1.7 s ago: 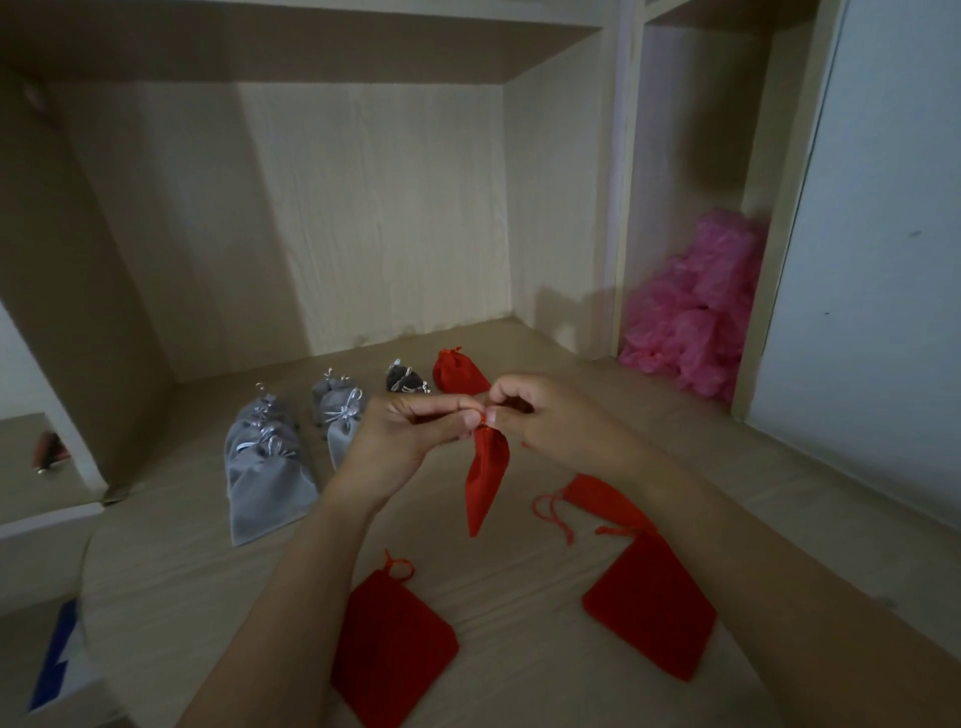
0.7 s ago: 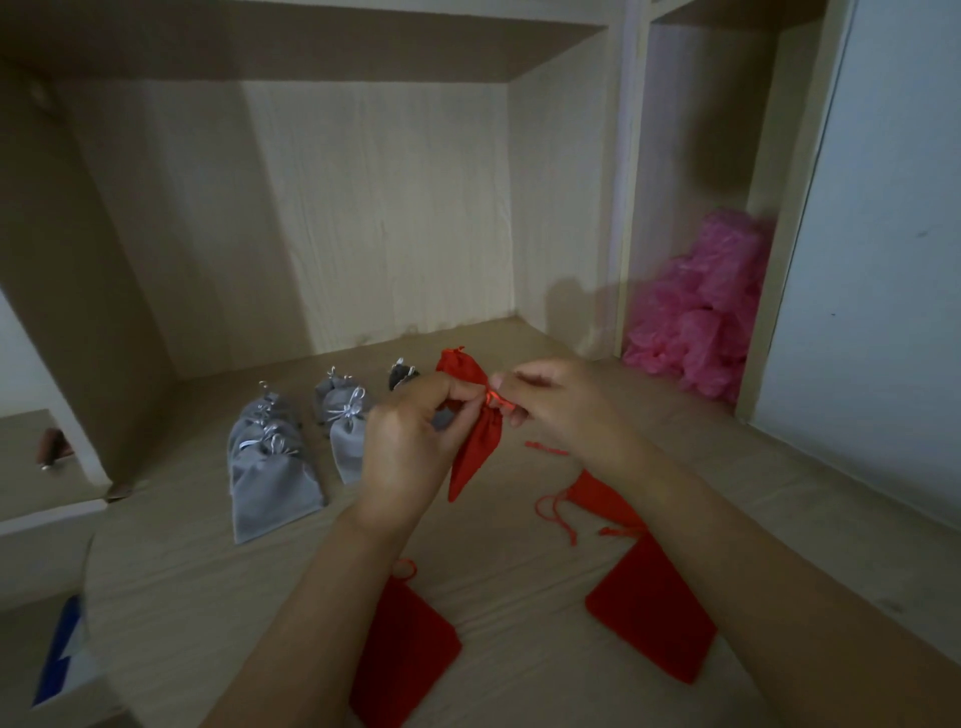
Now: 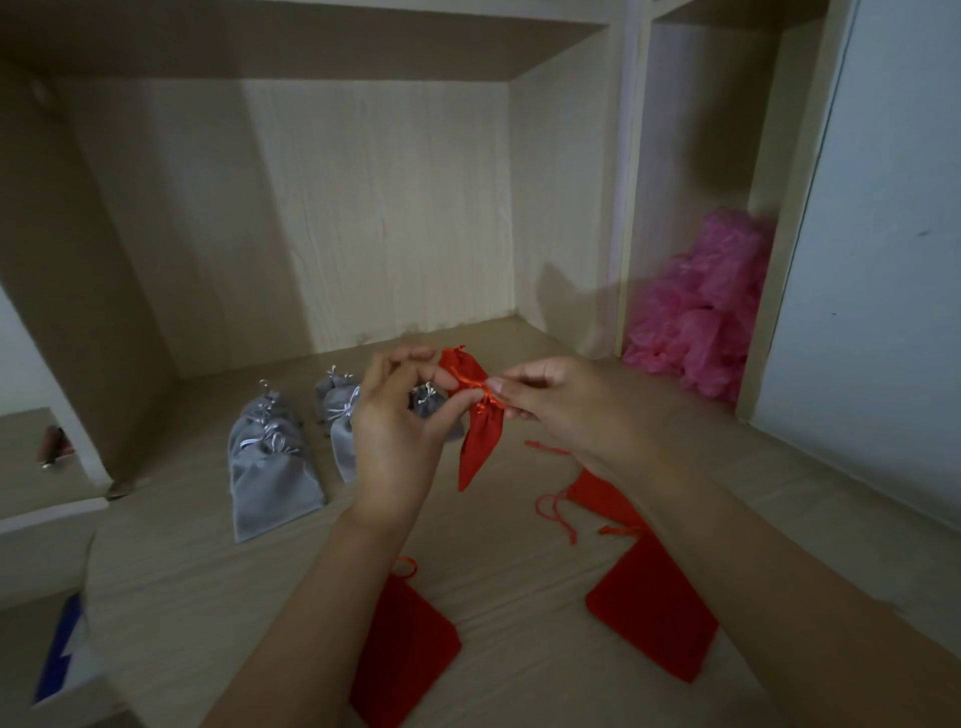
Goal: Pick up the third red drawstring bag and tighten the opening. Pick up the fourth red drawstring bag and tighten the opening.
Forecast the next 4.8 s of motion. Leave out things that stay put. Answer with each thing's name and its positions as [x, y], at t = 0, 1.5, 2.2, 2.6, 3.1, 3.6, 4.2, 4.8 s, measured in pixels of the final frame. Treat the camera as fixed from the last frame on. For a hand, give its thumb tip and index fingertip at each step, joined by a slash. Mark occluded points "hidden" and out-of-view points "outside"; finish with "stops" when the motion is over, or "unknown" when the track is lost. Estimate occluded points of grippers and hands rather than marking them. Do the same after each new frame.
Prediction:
red drawstring bag: [480, 437] [492, 436] [533, 436] [485, 380] [473, 382] stops
red drawstring bag: [399, 648] [399, 648] [399, 648] [399, 648] [399, 648] [399, 648] [380, 641] [507, 458]
left hand: [474, 387]/[452, 382] [470, 397]/[471, 403] [517, 422]/[514, 415] [463, 360]/[454, 354] [455, 366]/[448, 358] [464, 426]/[439, 428] [356, 628]/[334, 606] [499, 431]/[491, 421]
right hand: [487, 382]/[479, 389] [491, 388]/[493, 394] [511, 383]/[517, 386] [566, 437]/[570, 426] [568, 438]/[574, 439] [567, 437]/[568, 432] [548, 447]/[561, 452] [517, 399]/[509, 393]

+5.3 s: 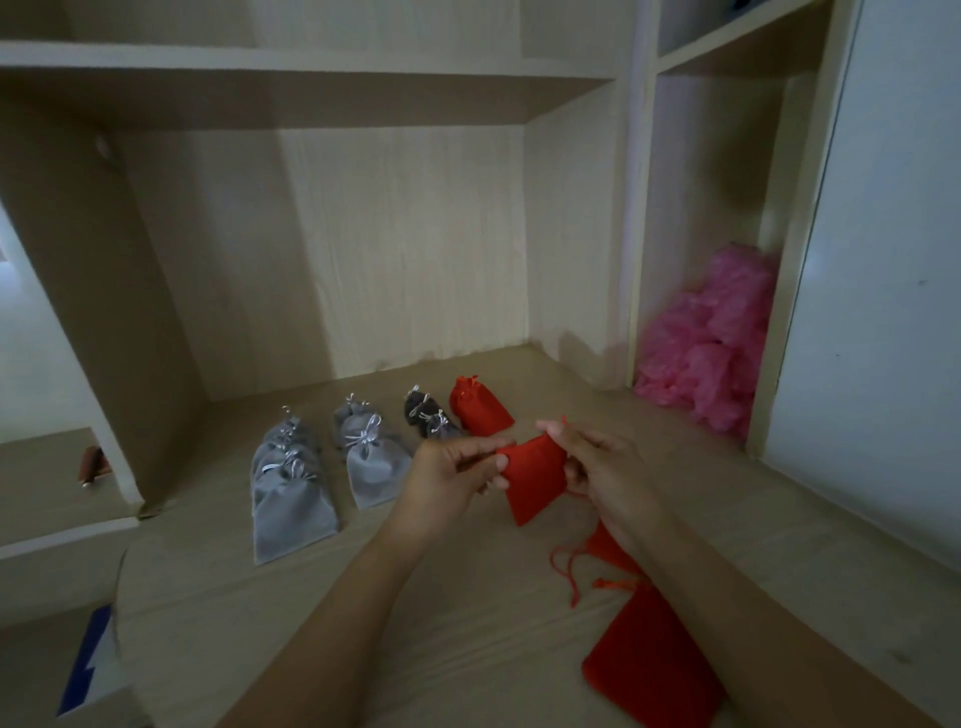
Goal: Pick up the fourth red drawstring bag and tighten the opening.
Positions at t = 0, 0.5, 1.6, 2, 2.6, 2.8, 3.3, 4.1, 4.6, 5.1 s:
red drawstring bag: [533, 477] [548, 473] [490, 500] [500, 501] [522, 516] [524, 517] [517, 498] [516, 512] [515, 528] [516, 479]
left hand: [496, 462]/[503, 436] [489, 465]/[483, 480] [479, 447]/[482, 427] [500, 470]/[516, 457] [500, 470]/[512, 487] [513, 472]/[521, 478] [491, 449]/[497, 453] [497, 462]/[499, 450] [505, 459]/[506, 438] [478, 430]/[498, 431]
right hand: [548, 424]/[537, 423] [604, 405]/[585, 403] [512, 442]/[510, 438] [491, 465]/[482, 451] [495, 457]/[485, 448] [488, 450]/[482, 440] [491, 454]/[488, 431] [504, 440]/[498, 461] [511, 450]/[495, 434] [540, 426]/[533, 412]

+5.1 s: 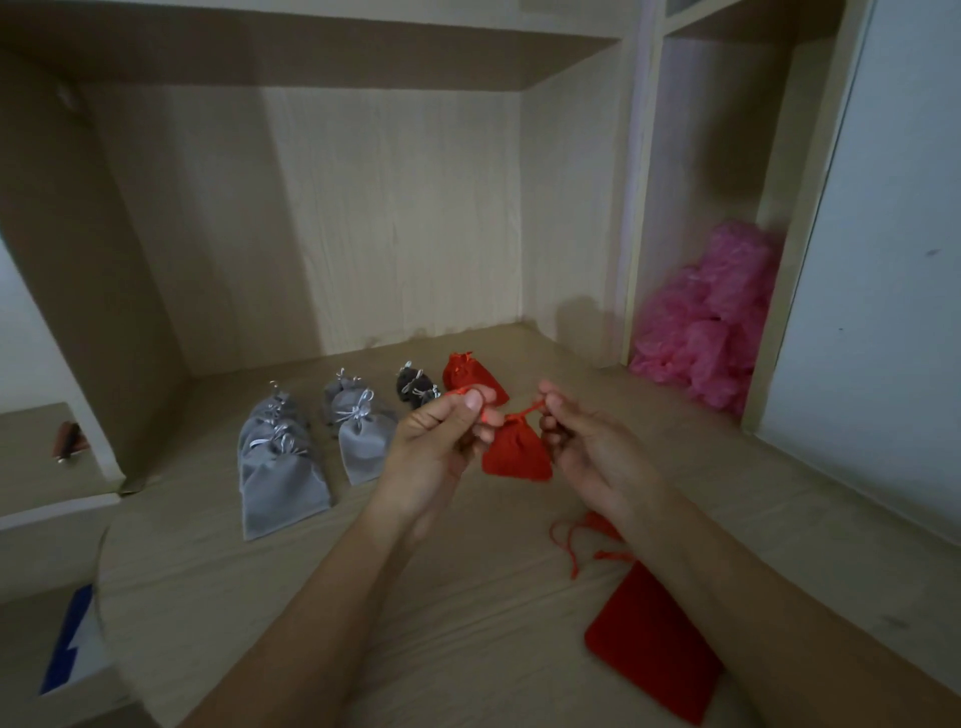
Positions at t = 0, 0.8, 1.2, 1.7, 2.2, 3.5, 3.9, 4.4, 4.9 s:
red drawstring bag: [517, 452] [543, 464] [503, 438] [509, 457] [510, 485] [516, 464] [527, 467] stops
left hand: [479, 401]/[499, 403] [517, 490]/[511, 491] [507, 459]/[508, 468] [522, 455]/[518, 468] [486, 424]/[496, 429] [488, 426]/[489, 416] [493, 440]/[499, 421] [501, 439]/[502, 415] [503, 435]/[505, 415]
right hand: [540, 399]/[534, 385] [561, 399]/[553, 385] [527, 463]/[524, 449] [525, 453]/[522, 451] [510, 445]/[504, 458] [511, 432]/[495, 422] [500, 438]/[497, 422] [505, 427]/[493, 423] [506, 421]/[486, 419]

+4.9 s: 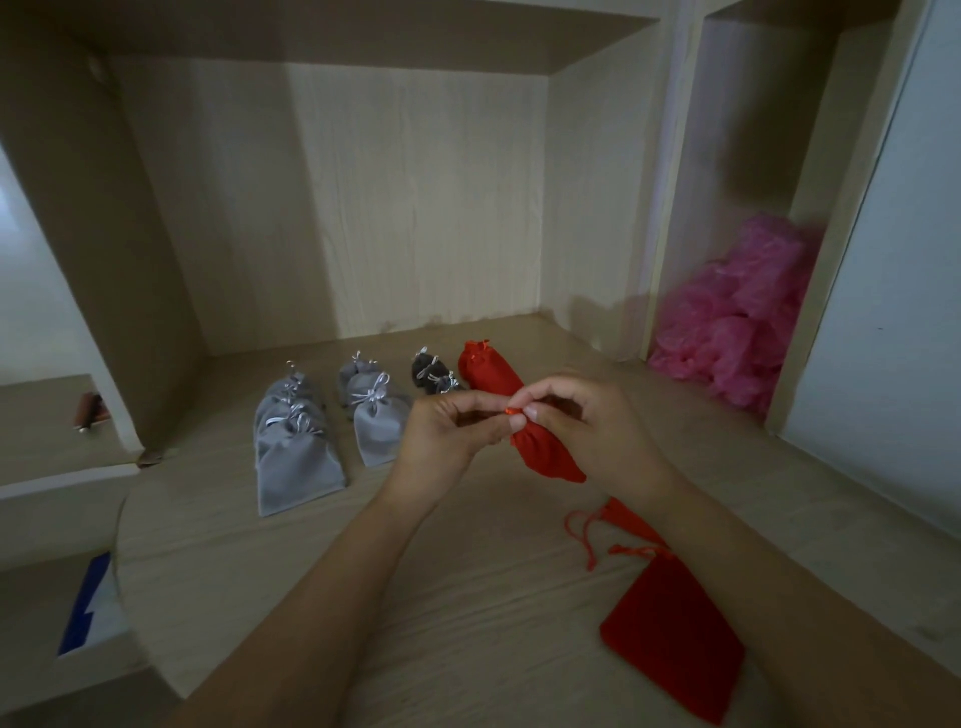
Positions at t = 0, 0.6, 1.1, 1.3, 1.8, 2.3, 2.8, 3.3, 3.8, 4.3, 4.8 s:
red drawstring bag: [547, 450] [544, 465] [557, 487] [542, 470] [512, 463] [523, 468] [531, 489] [547, 484] [557, 492] [537, 483] [540, 486]
left hand: [523, 423]/[526, 403] [528, 414]/[526, 420] [528, 425]/[528, 415] [515, 412]/[520, 409] [512, 400]/[514, 395] [504, 383]/[528, 403] [511, 424]/[521, 415] [507, 438]/[517, 423] [522, 449]/[526, 441] [519, 430]/[514, 433] [543, 421]/[537, 422]
right hand: [527, 409]/[507, 405] [524, 417]/[517, 399] [531, 423]/[531, 419] [525, 409]/[521, 403] [508, 412]/[506, 402] [506, 404]/[501, 397] [511, 433]/[506, 429] [515, 436]/[525, 449] [526, 435]/[525, 448] [527, 399]/[529, 435] [546, 428]/[549, 429]

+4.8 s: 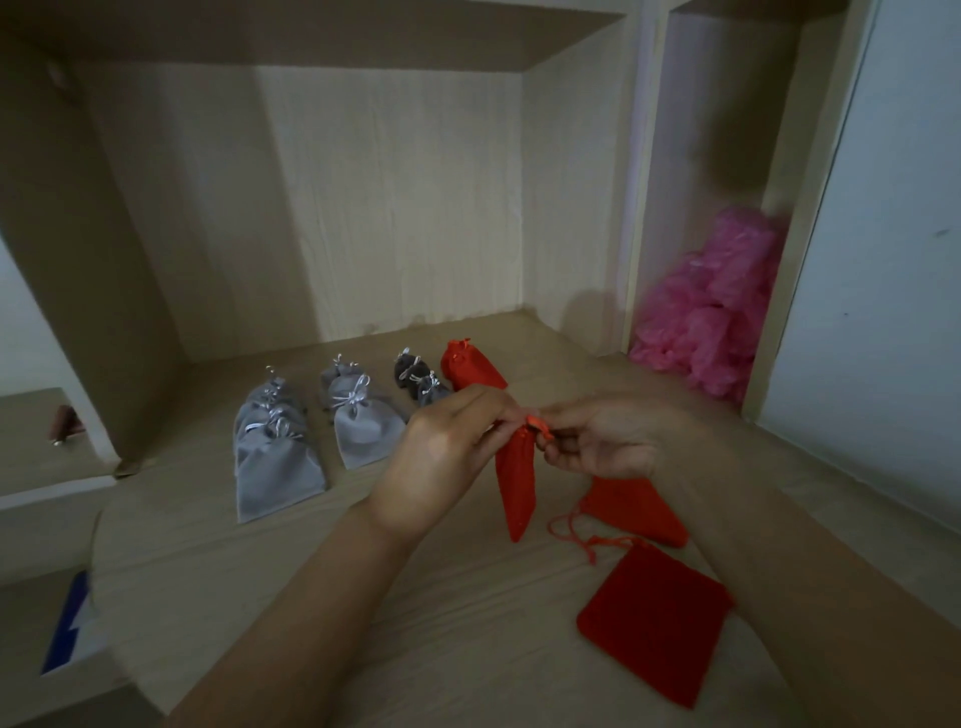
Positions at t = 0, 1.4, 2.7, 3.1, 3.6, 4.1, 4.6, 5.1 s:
red drawstring bag: [517, 480] [532, 444] [522, 439] [523, 443] [521, 448] [539, 445] [547, 460] [498, 381]
left hand: [517, 415]/[512, 417] [499, 397]/[497, 409] [484, 398]/[492, 378] [489, 414]/[503, 396] [489, 398]/[494, 407] [493, 443]/[487, 456] [522, 436]/[517, 425] [477, 366]/[469, 363]
right hand: [521, 422]/[524, 424] [519, 388]/[524, 400] [502, 381]/[497, 378] [523, 404]/[526, 401] [502, 384]/[505, 392] [525, 414]/[532, 412] [530, 400]/[534, 396] [603, 429]/[601, 431]

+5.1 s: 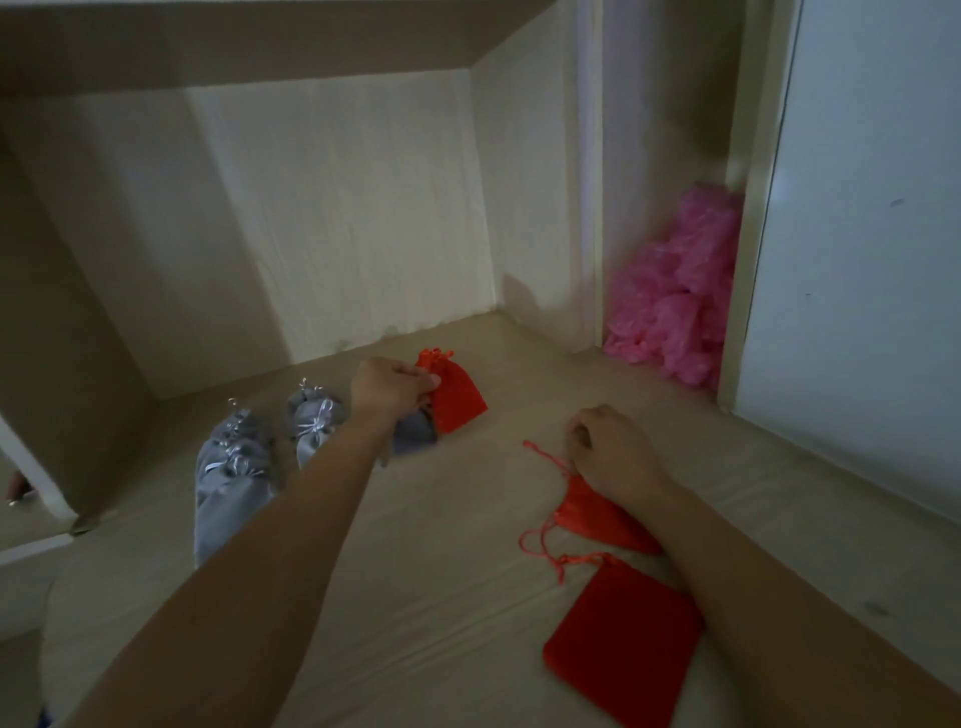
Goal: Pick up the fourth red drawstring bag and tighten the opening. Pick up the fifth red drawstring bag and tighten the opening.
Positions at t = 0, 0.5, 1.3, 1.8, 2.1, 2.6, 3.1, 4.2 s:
red drawstring bag: [455, 398] [475, 404] [462, 400] stops
red drawstring bag: [625, 642] [625, 642] [605, 636] [604, 623] [578, 555] [494, 432] [447, 444] [477, 486]
left hand: [438, 380]/[428, 379] [449, 386]/[437, 384] [590, 590]/[590, 564] [602, 596]/[576, 569] [574, 530]/[559, 515] [478, 415]/[475, 406] [394, 381]/[423, 378] [440, 400]/[467, 415]
right hand: [573, 434]/[572, 435] [573, 435]/[571, 430] [571, 434]/[570, 432] [560, 434]/[558, 441] [571, 390]/[563, 395] [518, 384]/[508, 380] [491, 421]/[479, 397] [491, 399]/[488, 395]

